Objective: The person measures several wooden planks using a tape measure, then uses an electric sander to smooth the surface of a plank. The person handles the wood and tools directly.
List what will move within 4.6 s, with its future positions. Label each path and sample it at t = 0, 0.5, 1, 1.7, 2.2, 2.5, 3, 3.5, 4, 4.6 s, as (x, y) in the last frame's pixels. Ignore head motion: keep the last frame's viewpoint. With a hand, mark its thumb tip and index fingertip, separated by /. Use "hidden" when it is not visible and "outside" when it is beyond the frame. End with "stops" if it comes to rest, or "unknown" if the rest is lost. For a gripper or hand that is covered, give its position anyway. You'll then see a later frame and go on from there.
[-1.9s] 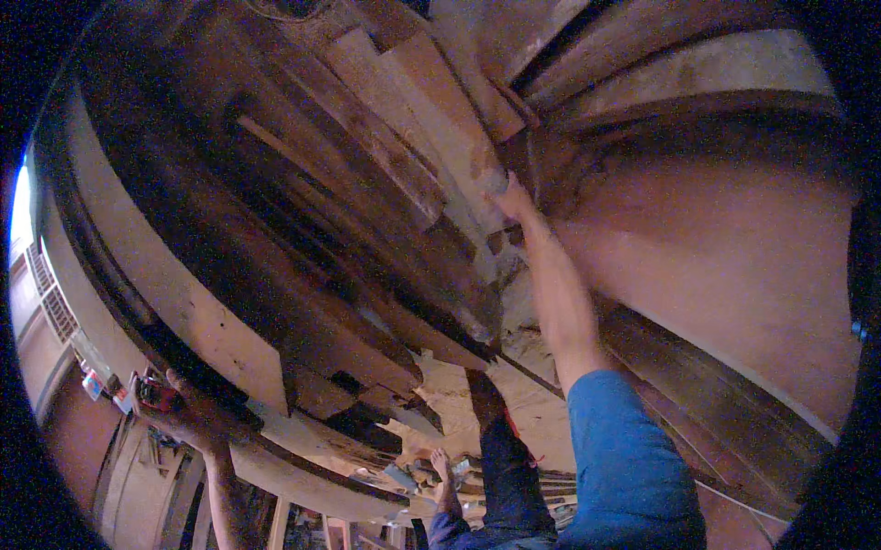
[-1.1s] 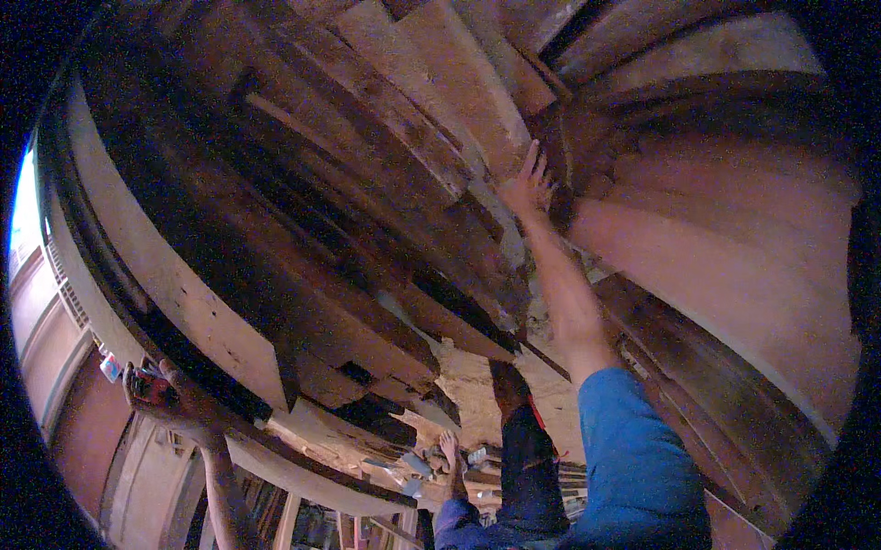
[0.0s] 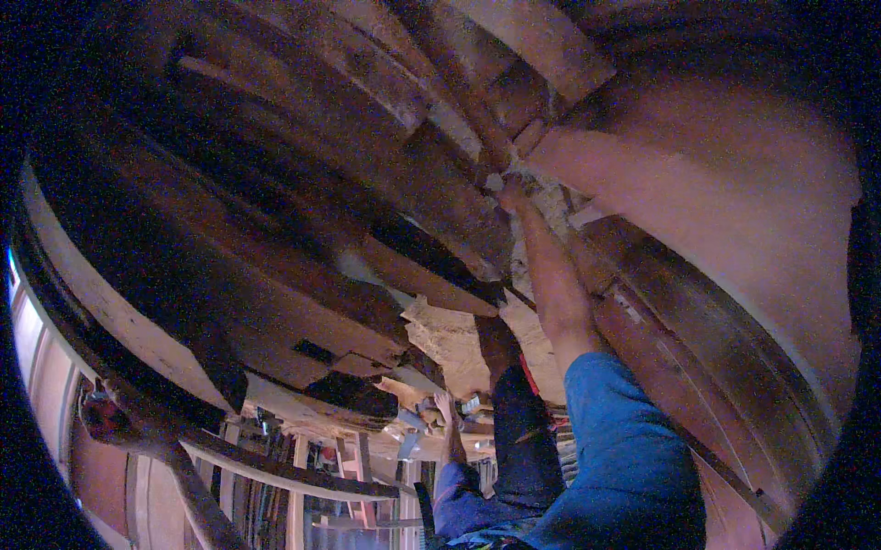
red and black tape measure: (102, 415) (103, 410) (131, 380) (146, 355) stops
long dark reddish-brown plank: (438, 71) (427, 97) (390, 144) (394, 151) (375, 122) (371, 120) (374, 128) (367, 127) (371, 137) (388, 157)
left hand: (107, 386)/(95, 395) (111, 383)/(94, 392) (138, 357)/(114, 366) (155, 329)/(129, 337) (159, 325)/(128, 334) (158, 325)/(129, 334) (156, 325)/(128, 333) (155, 329)/(129, 337) stops
right hand: (486, 193)/(497, 170) (510, 197)/(527, 178) (483, 305)/(514, 281) (427, 280)/(455, 247) (412, 268)/(433, 228) (415, 275)/(443, 234) (432, 281)/(464, 249) (446, 270)/(466, 239) (449, 266)/(464, 241) (440, 283)/(468, 242)

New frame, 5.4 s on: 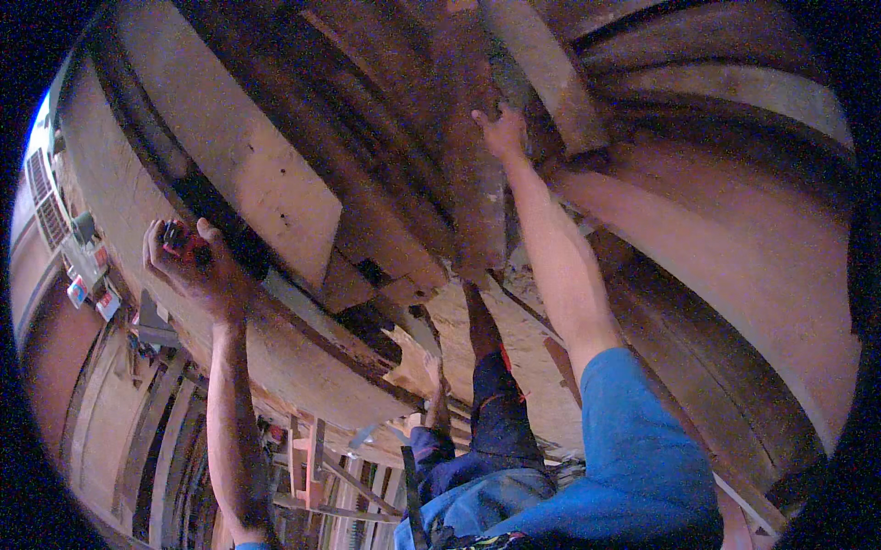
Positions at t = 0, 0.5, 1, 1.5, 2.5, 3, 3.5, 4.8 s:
red and black tape measure: (186, 243) (189, 247) (186, 244) (184, 238) (500, 394) (557, 453) (534, 337) (499, 286)
left hand: (202, 220)/(163, 218) (201, 222)/(160, 221) (201, 220)/(159, 222) (199, 217)/(161, 215) (494, 381)/(496, 372) (219, 263)/(230, 237) (212, 239)/(166, 245) unknown
right hand: (467, 111)/(498, 101) (477, 110)/(506, 116) (473, 115)/(502, 113) (516, 245)/(516, 245) (483, 412)/(500, 368) (530, 431)/(543, 400) (521, 342)/(530, 324) (481, 283)/(499, 274)

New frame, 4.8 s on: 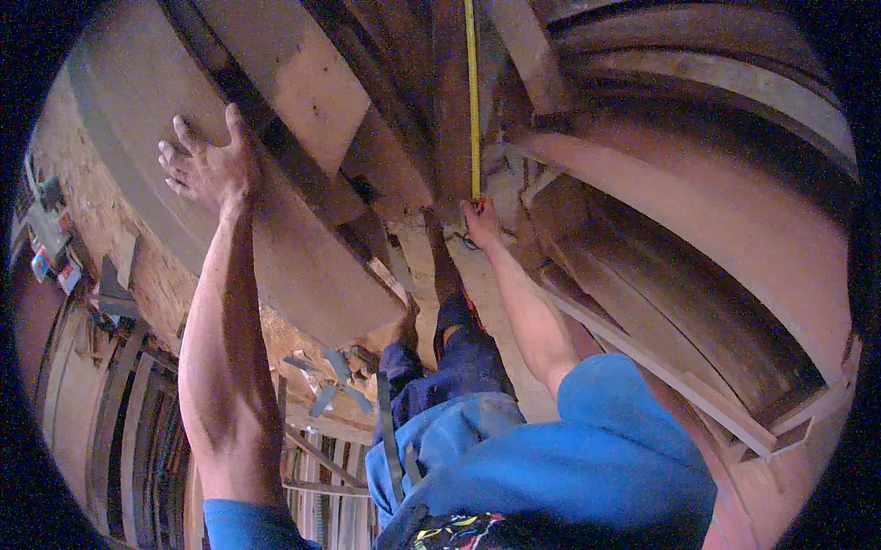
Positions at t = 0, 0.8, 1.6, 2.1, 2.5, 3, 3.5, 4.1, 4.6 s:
red and black tape measure: (478, 208) (464, 223) (481, 219) (488, 207) (341, 99) (214, 131) (212, 147) (202, 149) (193, 155)
long dark reddish-brown plank: (457, 82) (457, 82) (457, 82) (457, 82) (457, 82) (457, 82) (464, 65) (464, 57) (470, 87)
right hand: (461, 203)/(477, 198) (446, 218)/(469, 208) (458, 221)/(484, 199) (465, 212)/(505, 183) (310, 126)/(348, 76) (184, 139)/(206, 120) (477, 147)/(503, 144) (455, 171)/(488, 158) (457, 216)/(483, 199)

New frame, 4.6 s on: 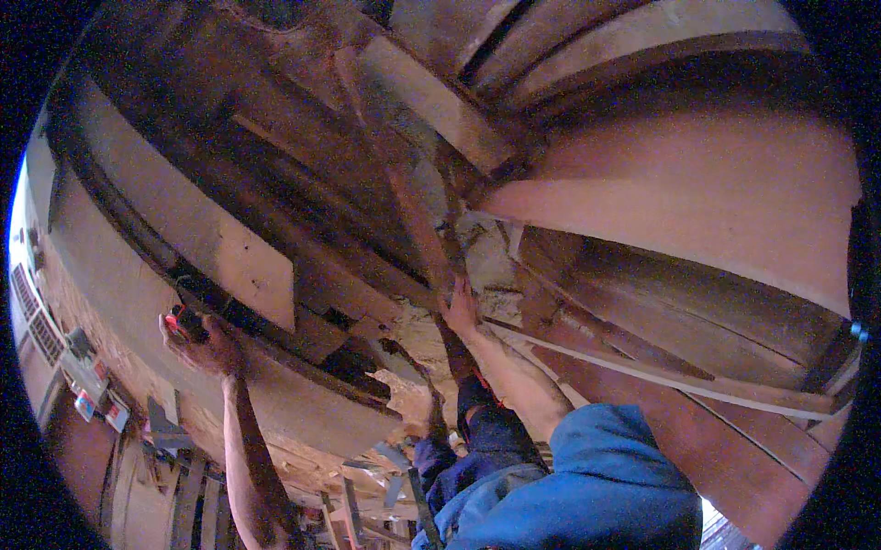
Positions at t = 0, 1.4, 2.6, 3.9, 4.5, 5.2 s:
red and black tape measure: (186, 324) (159, 351) (171, 350) (181, 341) (184, 337) (187, 329)
short light brown plank: (435, 102) (408, 111) (424, 62) (366, 91) (380, 82) (380, 82)
long dark reddish-brown plank: (399, 179) (368, 195) stops
thick pale wooden block: (418, 148) (418, 148) (418, 148) (418, 148) (418, 148) (425, 132)
left hand: (204, 311)/(164, 316) (174, 342)/(142, 345) (190, 339)/(154, 344) (197, 330)/(157, 337) (202, 326)/(159, 331) (204, 319)/(163, 320)
right hand: (435, 300)/(454, 274) (459, 177)/(473, 144) (468, 115)/(487, 104) (393, 160)/(403, 143) (457, 157)/(477, 149) (446, 181)/(468, 143)

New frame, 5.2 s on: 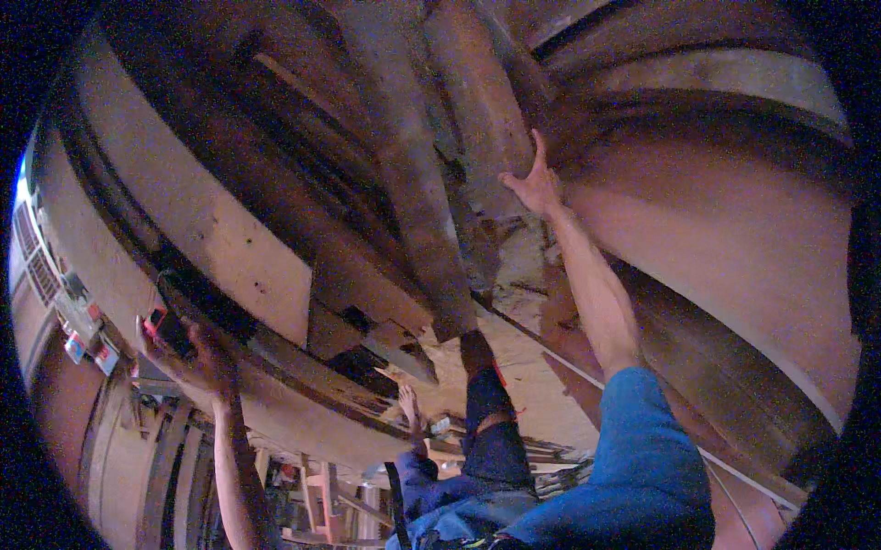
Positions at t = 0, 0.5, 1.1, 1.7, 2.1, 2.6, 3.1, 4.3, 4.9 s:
red and black tape measure: (169, 331) (187, 306) (192, 300) (196, 273) (184, 282) (358, 470) (391, 491) (488, 499) (478, 475)
thick pale wooden block: (485, 110) (492, 170) (495, 178) (492, 281) (495, 386) (313, 371) (296, 334) stops
left hand: (190, 319)/(142, 319) (209, 293)/(154, 295) (215, 288)/(158, 287) (216, 266)/(163, 264) (199, 271)/(156, 278) (363, 464)/(338, 459) (374, 498)/(374, 473) (478, 494)/(475, 476) (350, 437)/(342, 406)
right hand: (501, 174)/(532, 134) (553, 140)/(504, 145) (566, 149)/(510, 150) (587, 301)/(537, 285) (558, 483)/(556, 403) (422, 499)/(410, 468) (405, 499)/(386, 490) (479, 520)/(477, 474) (465, 493)/(469, 455)

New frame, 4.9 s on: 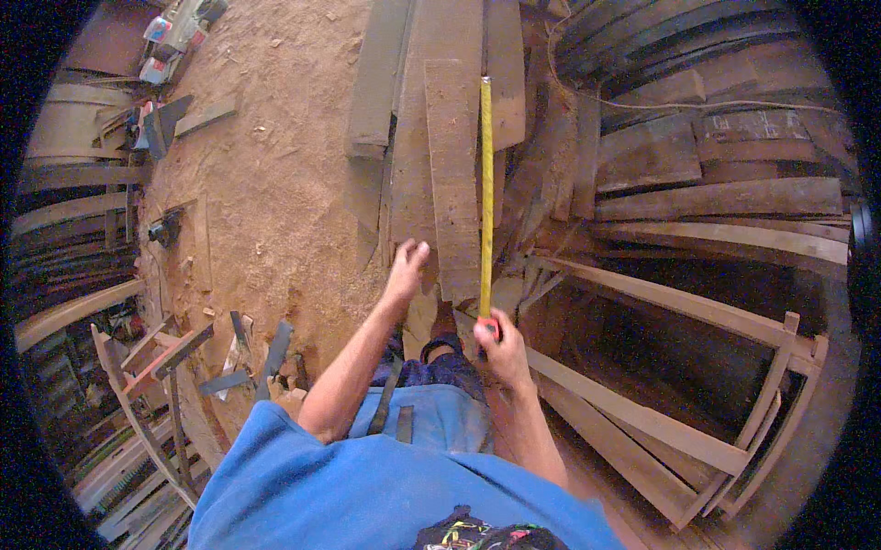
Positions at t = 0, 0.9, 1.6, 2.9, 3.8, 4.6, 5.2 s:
red and black tape measure: (489, 329) (466, 348) (464, 353) (499, 407) (502, 345) (507, 418) (468, 417)
thick pale wooden block: (454, 179) (454, 179) (454, 179) (401, 211) (415, 329) (439, 275) (456, 265)
left hand: (424, 244)/(410, 239) (446, 281)/(433, 272) (444, 281)/(432, 274) (387, 216)/(382, 181) (369, 357)/(358, 304) (420, 305)/(452, 309) (466, 302)/(433, 237)
right hand: (477, 331)/(486, 317) (450, 347)/(466, 337) (448, 349)/(463, 340) (500, 389)/(510, 384) (486, 334)/(485, 316) (529, 392)/(501, 384) (492, 380)/(462, 378)

